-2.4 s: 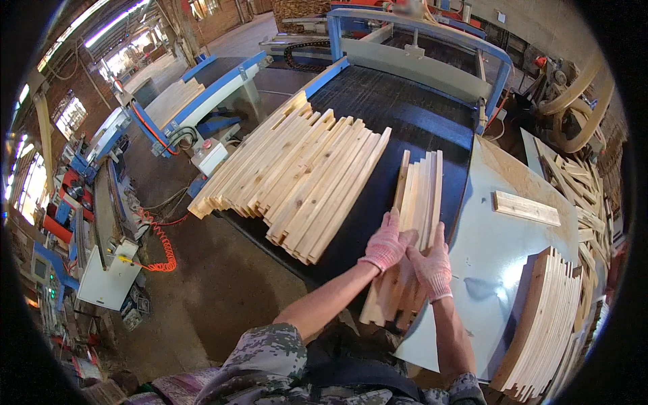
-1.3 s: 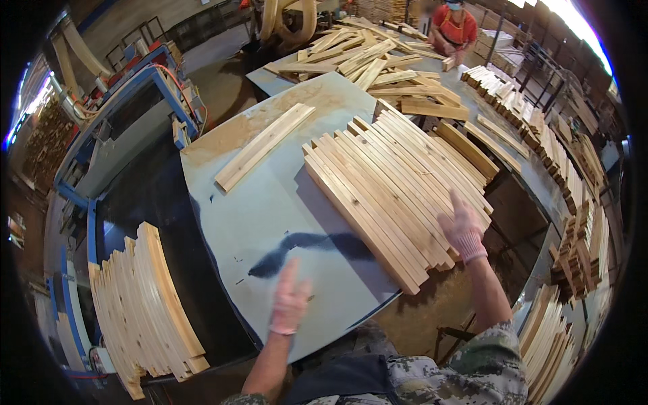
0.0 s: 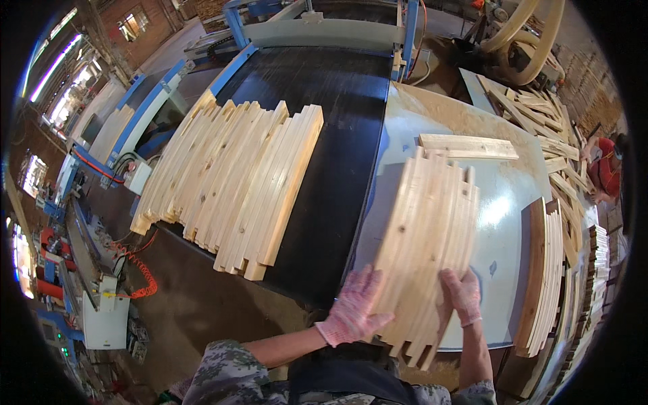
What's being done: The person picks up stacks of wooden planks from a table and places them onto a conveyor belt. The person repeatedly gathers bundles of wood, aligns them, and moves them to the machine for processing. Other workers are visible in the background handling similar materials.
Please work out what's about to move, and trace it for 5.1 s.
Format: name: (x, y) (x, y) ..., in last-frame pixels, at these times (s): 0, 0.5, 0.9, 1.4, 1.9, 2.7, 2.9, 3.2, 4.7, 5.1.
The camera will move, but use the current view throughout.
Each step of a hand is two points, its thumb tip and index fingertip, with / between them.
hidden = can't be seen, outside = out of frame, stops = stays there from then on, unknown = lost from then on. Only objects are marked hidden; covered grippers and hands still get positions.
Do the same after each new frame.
bundle of pale wooden planks: (427, 253) (305, 195) (319, 197) (234, 64) (234, 64) (234, 64) (234, 64) (234, 64) (234, 64) hidden
small bunch of wooden planks: hidden (370, 216) (420, 237) (435, 246) stops
left hand: (390, 315)/(377, 268) (319, 254)/(311, 214) (315, 254)/(309, 216) (267, 219)/(250, 186) (143, 178)/(129, 172) (182, 226)/(199, 233) (202, 235)/(221, 245) (211, 232)/(227, 241) (249, 277)/(262, 282) (280, 268)/(292, 270)
right hand: (446, 271)/(448, 266) (361, 209)/(372, 213) (418, 237)/(428, 244) (417, 242)/(443, 208) (381, 211)/(378, 217) (389, 192)/(382, 194) (359, 213)/(367, 205) (319, 230)/(329, 222) (289, 253)/(297, 245) (310, 267)/(318, 255)

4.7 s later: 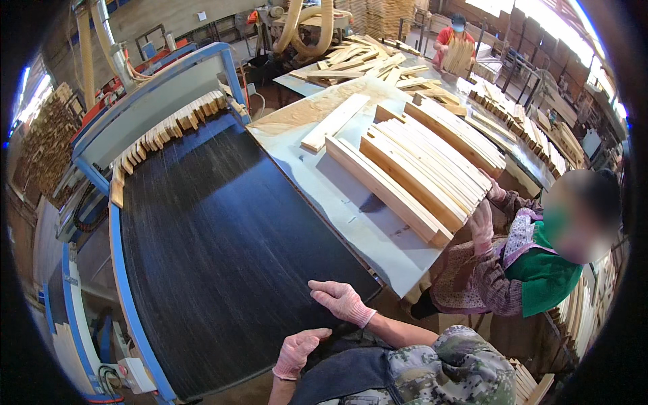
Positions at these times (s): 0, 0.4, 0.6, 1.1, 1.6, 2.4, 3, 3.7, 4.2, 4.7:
small bunch of wooden planks: (388, 189) (388, 189) (388, 189) (388, 189) (388, 189) (393, 181) (380, 195) (372, 204) (368, 199) (368, 199)
wide bundle of wooden planks: (425, 172) (425, 172) (425, 172) (425, 172) (425, 172) (425, 172) (433, 159) (425, 167) (422, 157) (432, 157)
short stack of wooden planks: (456, 134) (456, 134) (456, 134) (456, 134) (456, 134) (456, 134) (452, 133) (449, 130) (466, 98) (466, 98)
left hand: (316, 337)/(325, 332) (325, 306)/(331, 300) (328, 243)/(324, 237) (313, 170)/(310, 167) (323, 173)/(317, 167) (409, 197)/(383, 185) (407, 206)/(384, 193) (413, 206)/(387, 190) (462, 213)/(449, 190) (467, 214)/(453, 191)
right hand: (315, 294)/(311, 284) (339, 281)/(333, 271) (363, 264)/(355, 255) (376, 263)/(369, 253) (372, 260)/(367, 247) (427, 214)/(420, 202) (467, 126)/(475, 124) (452, 132)/(457, 140) (373, 124)/(370, 124) (394, 111)/(382, 102)

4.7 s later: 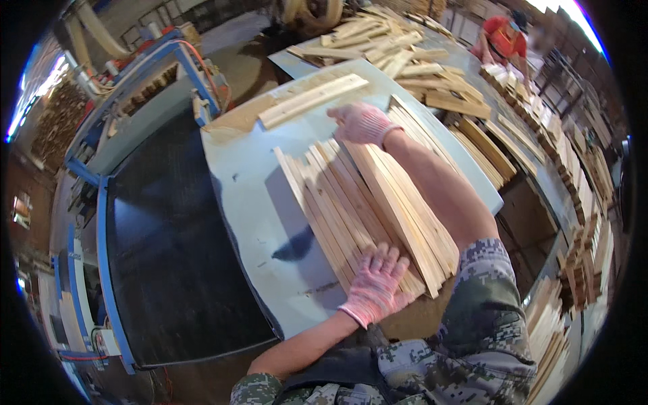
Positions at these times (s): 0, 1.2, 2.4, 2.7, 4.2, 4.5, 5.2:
wide bundle of wooden planks: (380, 208) (403, 225) (388, 217) (382, 215) (265, 253) (272, 252) (246, 243)
short stack of wooden planks: (430, 142) (430, 142) (443, 181) (434, 173) hidden hidden hidden
knotty wooden plank: (367, 167) (258, 202) (293, 246) (312, 240) hidden hidden hidden
left hand: (410, 295)/(403, 257) (263, 178)/(251, 174) (281, 211)/(268, 213) (301, 219)/(301, 220) (220, 284)/(196, 282) (215, 279)/(186, 285) (198, 265)/(180, 266)
right hand: (340, 130)/(331, 113) (451, 161)/(453, 119) (468, 160)/(476, 143) (461, 165)/(467, 159) (334, 222)/(332, 215) (329, 228)/(324, 214) (328, 258)/(323, 254)

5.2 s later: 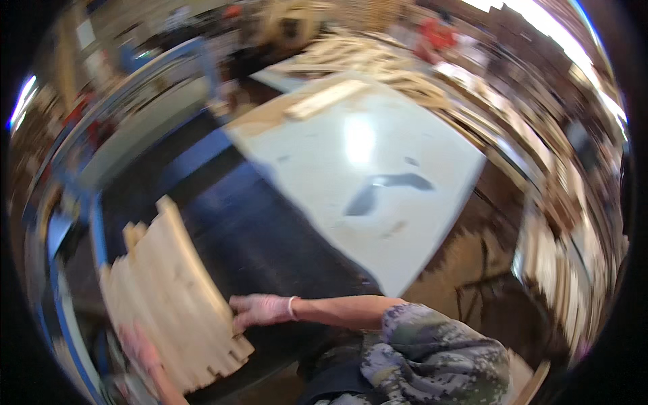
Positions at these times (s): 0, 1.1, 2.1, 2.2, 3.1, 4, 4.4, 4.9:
wide bundle of wooden planks: (172, 304) hidden hidden hidden hidden hidden hidden (131, 308)
wide bundle of uneven wooden planks: hidden (555, 260) (555, 266) (555, 267) (537, 262) (534, 262) (538, 245) (497, 211)
left hand: (136, 323)/(123, 322) (472, 247)/(467, 249) (511, 270)/(509, 271) (514, 269)/(510, 271) (513, 243)/(509, 245) (518, 254)/(508, 256) (514, 243)/(504, 239) (472, 214)/(453, 197)
right hand: (238, 324)/(235, 318) (449, 325)/(447, 329) (538, 319)/(540, 326) (537, 319)/(540, 326) (550, 296)/(548, 297) (530, 297)/(525, 298) (545, 271)/(537, 270) (521, 209)/(519, 208)

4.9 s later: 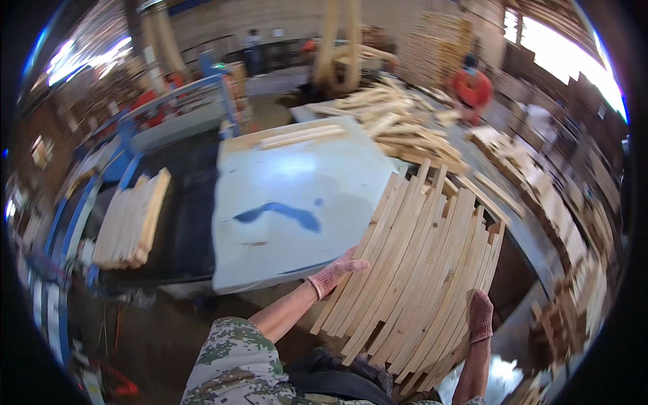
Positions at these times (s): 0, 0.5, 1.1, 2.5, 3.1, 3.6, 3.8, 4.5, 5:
wide bundle of uneven wooden planks: (415, 278) (285, 242) (210, 217) (186, 219) (186, 219) (186, 219) (186, 219) hidden hidden
small bunch of wooden planks: hidden hidden (239, 187) (239, 206) (217, 217) (217, 217) (217, 217) (217, 217) hidden
left hand: (366, 264)/(368, 245) (241, 234)/(250, 237) (193, 214)/(173, 211) (125, 245)/(111, 241) (96, 253)/(86, 246) (115, 277)/(129, 281) (149, 307)/(164, 316) (265, 373)/(276, 372) (360, 349)/(361, 346)
right hand: (479, 295)/(477, 293) (348, 224)/(345, 225) (246, 193)/(248, 191) (245, 201)/(265, 184) (213, 215)/(220, 219) (186, 250)/(202, 245) (182, 312)/(192, 307) outside (326, 404)/outside

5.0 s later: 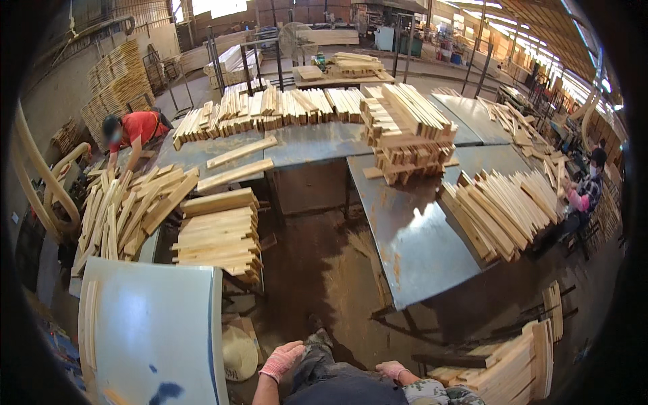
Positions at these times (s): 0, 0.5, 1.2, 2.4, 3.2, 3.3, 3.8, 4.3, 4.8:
single brown-streaked wooden plank: hidden (305, 100) (305, 100) (304, 98) (294, 100) (294, 99) (283, 98) (276, 99) (277, 100)
left hand: (305, 349)/(303, 345) (307, 248)/(303, 247) (275, 223)/(277, 228) (260, 117)/(251, 116) (286, 111)/(276, 102) (286, 111)/(276, 102) (273, 110)/(263, 102) (269, 109)/(257, 112) (280, 108)/(264, 104)
right hand: (375, 372)/(379, 374) (361, 284)/(363, 289) (332, 188)/(336, 190) (317, 117)/(324, 111) (294, 118)/(302, 123) (293, 118)/(301, 123) (283, 113)/(288, 119) (269, 109)/(280, 111) (274, 121)/(283, 119)

